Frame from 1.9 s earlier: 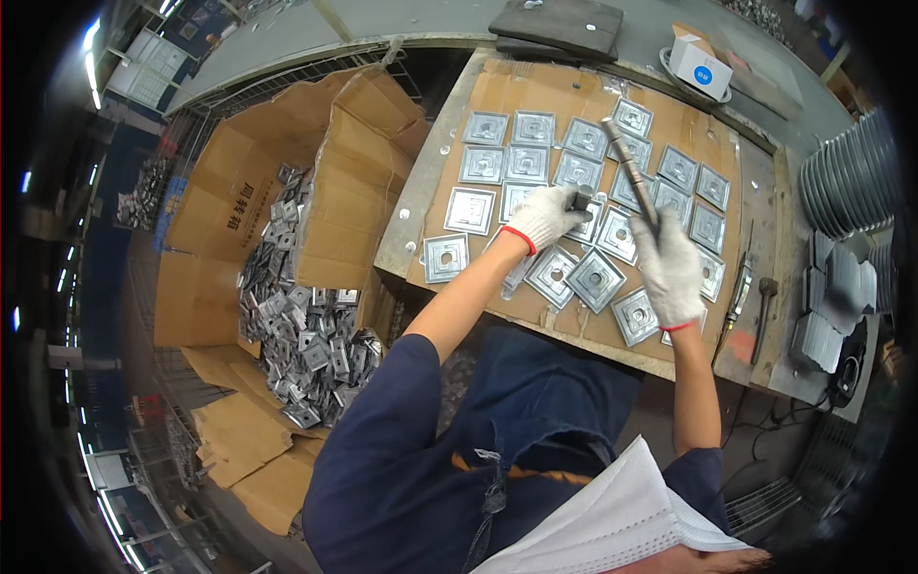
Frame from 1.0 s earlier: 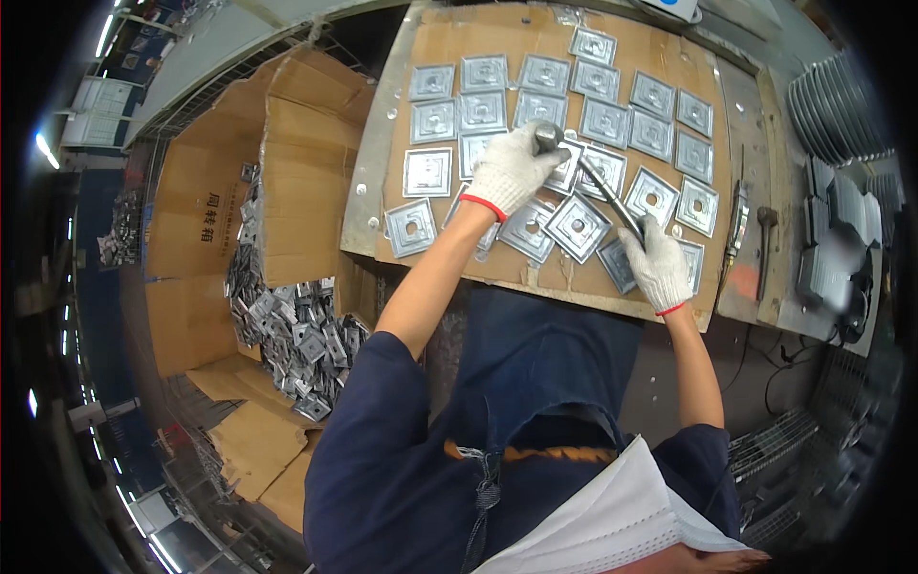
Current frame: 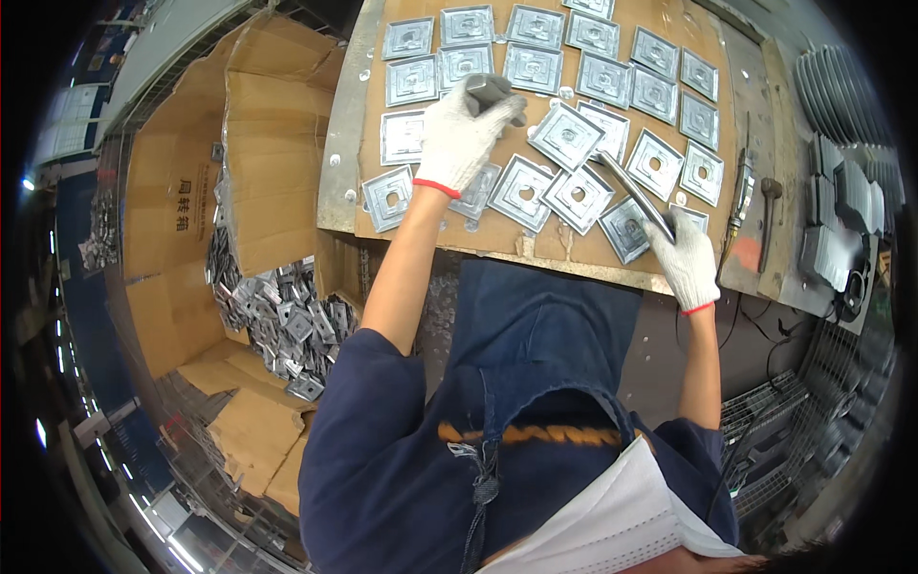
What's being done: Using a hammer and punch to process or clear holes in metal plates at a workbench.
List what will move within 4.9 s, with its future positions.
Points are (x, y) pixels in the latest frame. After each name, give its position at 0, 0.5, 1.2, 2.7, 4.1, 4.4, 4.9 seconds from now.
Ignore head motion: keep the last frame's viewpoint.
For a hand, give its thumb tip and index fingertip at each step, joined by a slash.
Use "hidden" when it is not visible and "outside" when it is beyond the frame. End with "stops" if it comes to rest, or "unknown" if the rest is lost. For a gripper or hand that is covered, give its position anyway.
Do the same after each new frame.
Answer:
long steel striking rod: (637, 195) (622, 167) (626, 161) (625, 122) (619, 162) (599, 137) (592, 121)
short dark steel punch: (488, 92) (492, 92) (532, 89) (535, 108) stops
square metal plate: (565, 136) (558, 123) (561, 130) (545, 126) stops
left hand: (518, 102)/(509, 95) (528, 99)/(515, 89) (560, 106)/(551, 96) (551, 129)/(546, 116) (553, 131)/(550, 113) (559, 126)/(556, 108) (551, 130)/(548, 108)
right hand: (647, 224)/(661, 224) (635, 193)/(648, 195) (636, 186)/(644, 185) (623, 183)/(638, 177) (623, 208)/(636, 199) (614, 181)/(628, 173) (612, 170)/(622, 157)

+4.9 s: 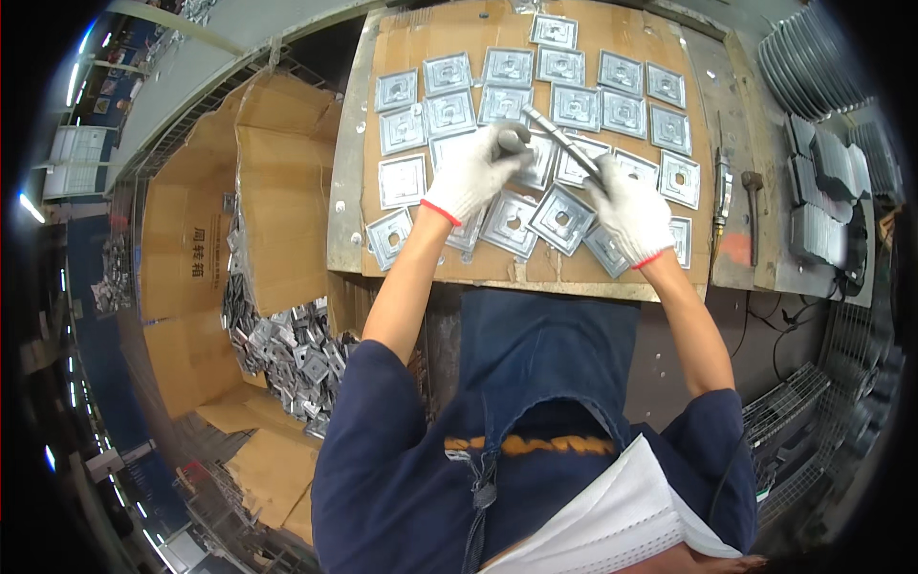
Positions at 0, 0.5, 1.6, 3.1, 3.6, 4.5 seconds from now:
long steel striking rod: (567, 148) (598, 210) (452, 76) (549, 159) (525, 169) (409, 135)
short dark steel punch: (512, 139) (453, 125) (450, 137) (372, 165) (383, 169) (392, 167)
left hand: (529, 162)/(525, 141) (483, 138)/(475, 123) (469, 152)/(458, 143) (393, 165)/(386, 162) (398, 175)/(387, 166) (407, 178)/(401, 168)
right hand: (590, 191)/(598, 177) (609, 244)/(619, 232) (484, 132)/(501, 110) (565, 188)/(582, 186) (544, 196)/(561, 195) (439, 167)/(462, 150)

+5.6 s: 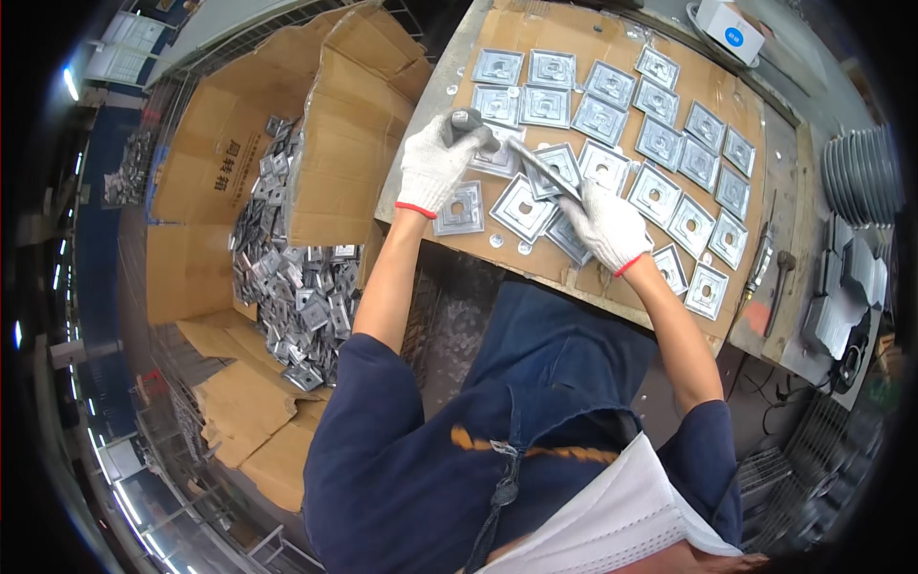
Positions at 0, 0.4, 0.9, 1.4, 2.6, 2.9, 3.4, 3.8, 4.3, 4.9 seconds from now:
long steel striking rod: (546, 172) (567, 150) (581, 192) (566, 194) (500, 124) (547, 183) (580, 186) (595, 194) (592, 169) (499, 75)
short dark steel punch: (465, 123) (444, 125) (463, 137) (469, 137) (470, 142) (462, 128) (449, 94) (469, 88) (475, 87) (483, 93)
left hand: (480, 137)/(474, 126) (464, 132)/(458, 124) (477, 149)/(472, 141) (488, 152)/(475, 142) (491, 160)/(476, 148) (480, 140)/(474, 132) (469, 99)/(462, 98) (485, 94)/(474, 89) (493, 97)/(478, 95) (494, 98)/(476, 95)
right hand: (564, 203)/(583, 202) (582, 188)/(599, 190) (593, 222)/(604, 220) (579, 222)/(592, 221) (526, 170)/(552, 166) (560, 210)/(580, 210) (588, 218)/(595, 218) (601, 228)/(611, 226) (599, 201)/(609, 203) (512, 98)/(541, 102)

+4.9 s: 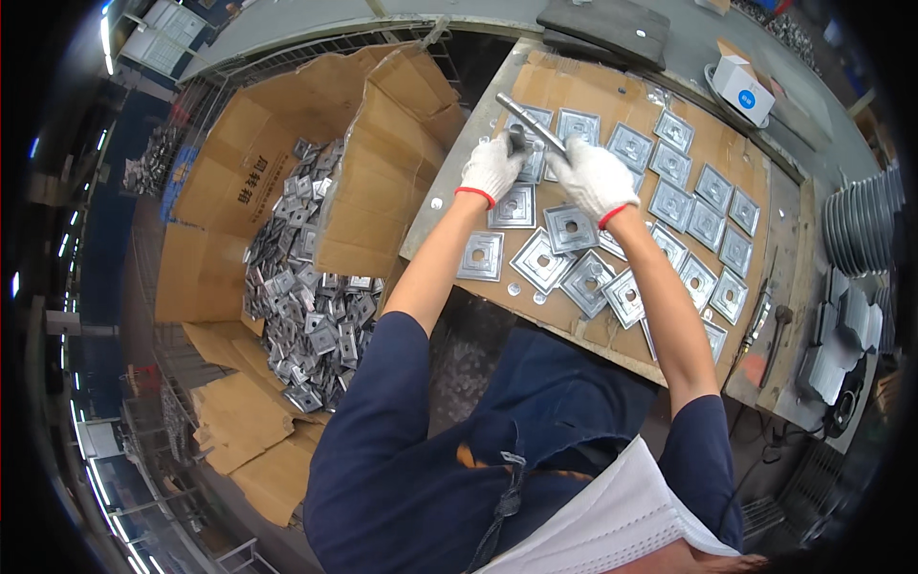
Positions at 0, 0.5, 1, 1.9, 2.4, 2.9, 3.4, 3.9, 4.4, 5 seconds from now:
long steel striking rod: (535, 129) (599, 137) (521, 100) (588, 135) (545, 158) (625, 205) (629, 224) (622, 209) (584, 138) (611, 196)
short dark steel punch: (516, 143) (511, 132) (510, 148) (509, 133) (496, 131) (513, 131) (553, 140) (559, 141) (566, 146) (547, 135)
left hand: (526, 150)/(509, 144) (538, 144)/(513, 138) (525, 155)/(503, 151) (525, 141)/(512, 141) (517, 138)/(509, 133) (538, 138)/(528, 136) (569, 149)/(557, 149) (576, 154)/(561, 148) (582, 154)/(565, 147) (570, 144)/(556, 141)
right hand: (546, 153)/(570, 159) (605, 173)/(619, 182) (543, 144)/(563, 145) (591, 172)/(603, 179) (557, 181)/(573, 186) (628, 232)/(635, 233) (631, 254)/(642, 257) (627, 235)/(637, 237) (599, 167)/(614, 169) (618, 221)/(632, 228)

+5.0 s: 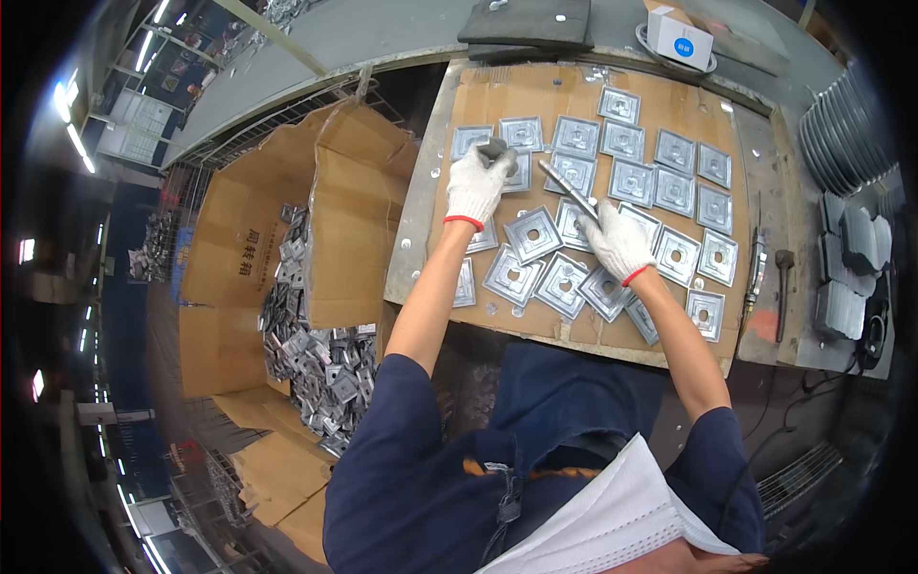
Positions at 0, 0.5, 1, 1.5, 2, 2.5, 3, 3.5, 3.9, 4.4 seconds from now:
long steel striking rod: (569, 192) (629, 208) (630, 213) (630, 213) (628, 215) (589, 118) (629, 129) (645, 176) (619, 205) (678, 231)
short dark steel punch: (491, 151) (541, 147) (566, 154) (559, 150) (563, 150) (566, 149) (563, 150) (557, 147) (552, 143) (609, 144)
left hand: (513, 154)/(502, 154) (559, 157)/(547, 158) (579, 166)/(563, 162) (577, 162)/(558, 159) (578, 161)/(560, 156) (577, 164)/(561, 157) (577, 163)/(561, 155) (572, 159)/(555, 153) (572, 150)/(563, 147) (624, 157)/(612, 156)
right hand: (581, 216)/(599, 217) (634, 240)/(642, 242) (634, 244)/(644, 246) (633, 242)/(643, 242) (636, 242)/(646, 236) (602, 168)/(619, 165) (638, 170)/(653, 181) (653, 209)/(666, 219) (629, 233)/(643, 234) (677, 259)/(682, 263)

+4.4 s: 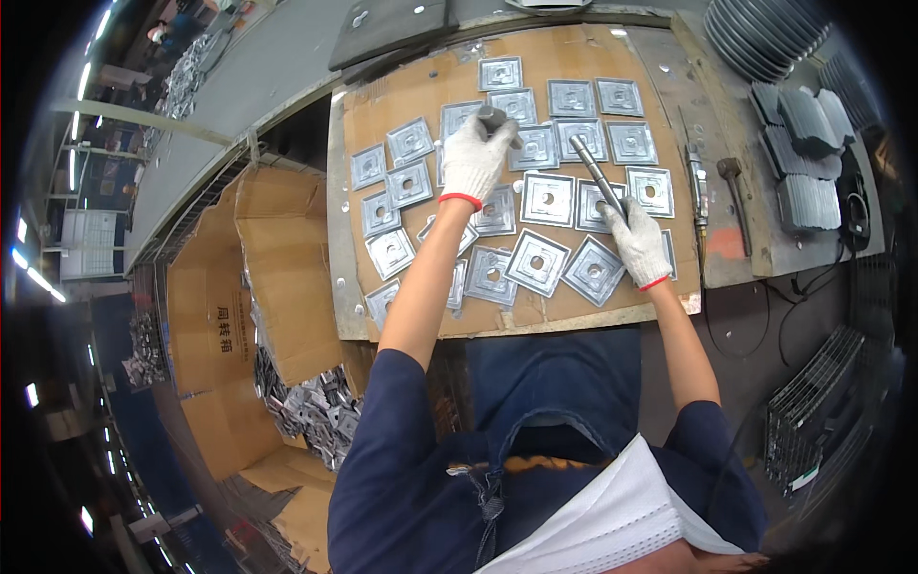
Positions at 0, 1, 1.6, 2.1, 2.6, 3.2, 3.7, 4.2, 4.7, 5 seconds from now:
long steel striking rod: (598, 178) (578, 168) (590, 143) (553, 76) (594, 112) (630, 152) (627, 156) (630, 155) (634, 87) (645, 65)
short dark steel punch: (491, 119) (524, 127) (530, 124) (526, 122) (522, 124) (528, 108) (570, 115) (578, 115) (581, 113) (587, 113)
left hand: (509, 126)/(500, 129) (537, 140)/(525, 129) (547, 137)/(525, 118) (546, 134)/(527, 127) (540, 134)/(524, 131) (547, 119)/(534, 119) (589, 129)/(571, 125) (595, 130)/(574, 122) stops
right hand: (604, 207)/(616, 208) (596, 198)/(607, 199) (604, 175)/(614, 182) (566, 134)/(583, 130) (605, 157)/(622, 163) (635, 183)/(642, 186) (635, 187)/(639, 195) (636, 185)/(639, 195) (650, 129)/(655, 145) (635, 118)/(651, 121)

